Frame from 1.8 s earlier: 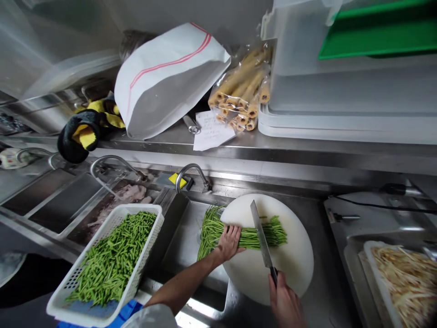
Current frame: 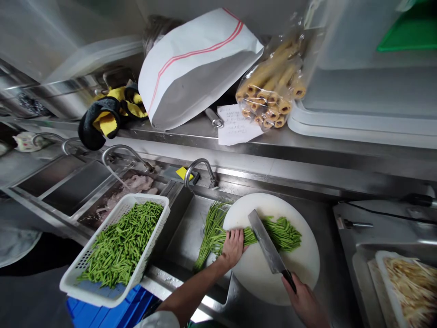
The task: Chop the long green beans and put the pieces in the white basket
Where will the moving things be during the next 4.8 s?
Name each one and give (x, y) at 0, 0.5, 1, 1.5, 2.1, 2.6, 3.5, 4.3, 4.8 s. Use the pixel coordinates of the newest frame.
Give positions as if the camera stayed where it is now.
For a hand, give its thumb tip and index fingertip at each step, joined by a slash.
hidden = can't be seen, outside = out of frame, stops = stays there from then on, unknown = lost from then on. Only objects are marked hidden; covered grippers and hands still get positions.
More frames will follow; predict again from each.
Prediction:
cleaver with black handle: (268, 245) (264, 258) (257, 241) (284, 256) (270, 254) (264, 243) (256, 252) (247, 261) (245, 255)
bunch of long green beans: (251, 236) (252, 236) (260, 235) (264, 237) (270, 236) (270, 235) (268, 235) (266, 238) (267, 234)
left hand: (247, 244)/(243, 229) (246, 250)/(236, 228) (244, 247)/(239, 234) (267, 251)/(255, 228) (255, 250)/(250, 233) (253, 248)/(249, 231) (245, 254)/(241, 236) (240, 265)/(233, 241) (237, 257)/(235, 239)
right hand: (283, 277)/(281, 279) (288, 303)/(285, 304) (274, 270)/(275, 271) (304, 300)/(305, 304) (287, 294)/(288, 301) (278, 276)/(281, 279) (270, 288)/(273, 288) (262, 301)/(264, 305) (259, 293)/(262, 292)

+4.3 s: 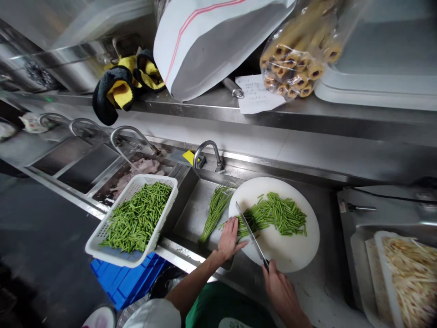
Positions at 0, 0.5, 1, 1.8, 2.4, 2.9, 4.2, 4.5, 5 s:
cleaver with black handle: (252, 235) (249, 230) (266, 229) (256, 235) (255, 234) (249, 233) (316, 257) (320, 261) (319, 257)
bunch of long green beans: (270, 216) (271, 213) (279, 213) (273, 214) stops
left hand: (245, 239)/(238, 218) (242, 232)/(240, 217) (246, 226)/(245, 216) (243, 231)/(245, 226) (234, 230)/(235, 225) (239, 232)/(242, 232) (263, 217)/(269, 214) (271, 237)/(272, 240) (203, 261)/(202, 266)
right hand: (265, 267)/(266, 270) (262, 261)/(265, 261) (279, 258)/(280, 262) (269, 266)/(270, 267) (271, 269)/(272, 272) (262, 261)/(264, 261) (315, 294)/(313, 302) (317, 299)/(316, 309) (316, 294)/(318, 311)

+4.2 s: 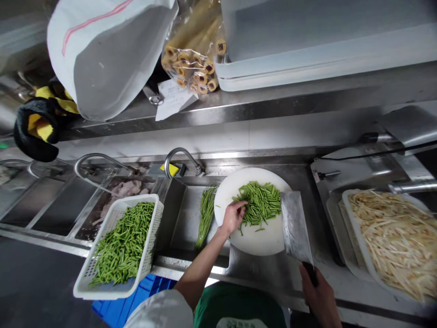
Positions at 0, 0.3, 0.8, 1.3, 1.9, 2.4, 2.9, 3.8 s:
cleaver with black handle: (297, 232) (301, 234) (301, 231) (261, 231) (243, 241) (268, 236) (274, 241) (286, 251)
left hand: (244, 209)/(249, 204) (257, 225)/(258, 227) (193, 268)/(195, 273) unknown
right hand: (300, 267)/(301, 274) (303, 271)/(305, 280) (303, 266)/(308, 281) (281, 263)/(284, 263) (264, 259)/(268, 257) (293, 259)/(294, 260) (305, 258)/(304, 253) (321, 271)/(320, 266)

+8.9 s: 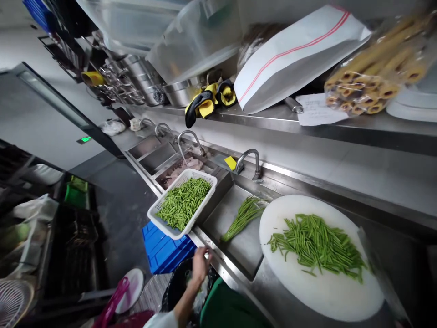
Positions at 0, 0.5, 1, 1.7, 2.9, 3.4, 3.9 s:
cleaver with black handle: hidden hidden (370, 288) (336, 289) (209, 222) (217, 205) (318, 289)
bunch of long green beans: (318, 244) (318, 244) (322, 245) (317, 241) (210, 198) (312, 234) (312, 234)
left hand: (212, 254)/(215, 252) (286, 260)/(287, 235) (308, 246)/(300, 226) (345, 277)/(335, 250) (206, 206)/(200, 195) (173, 204)/(175, 200) (216, 211)/(221, 212)

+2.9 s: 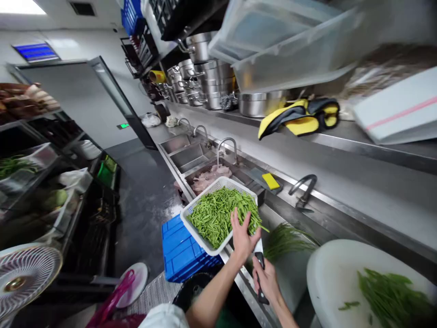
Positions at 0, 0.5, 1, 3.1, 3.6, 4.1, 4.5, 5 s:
cleaver with black handle: (258, 248) (265, 228) outside outside outside outside outside outside
bunch of long green beans: (244, 213) (389, 301) (389, 301) (389, 301) (389, 301) (389, 301) (389, 301) (398, 307)
left hand: (257, 228)/(251, 213) (211, 212)/(213, 208) (264, 236)/(269, 237) unknown
right hand: (253, 256)/(256, 269) (263, 255)/(267, 271) outside unknown

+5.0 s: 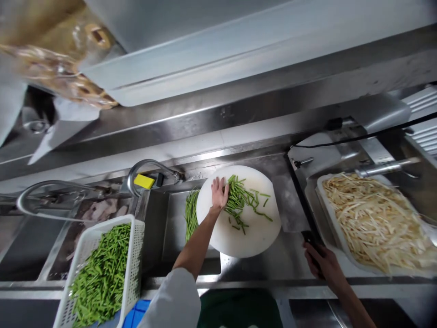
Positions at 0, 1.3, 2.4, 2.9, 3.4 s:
cleaver with black handle: (295, 211) (257, 222) (128, 263) hidden hidden
bunch of long green beans: (238, 199) (242, 203) (62, 305) (217, 217) (231, 217)
left hand: (227, 187)/(224, 179) (261, 220)/(261, 209) (82, 283)/(81, 276) (176, 220)/(177, 210) (244, 202)/(249, 196)
right hand: (305, 246)/(304, 248) (259, 262)/(264, 273) (128, 307)/(146, 305) unknown

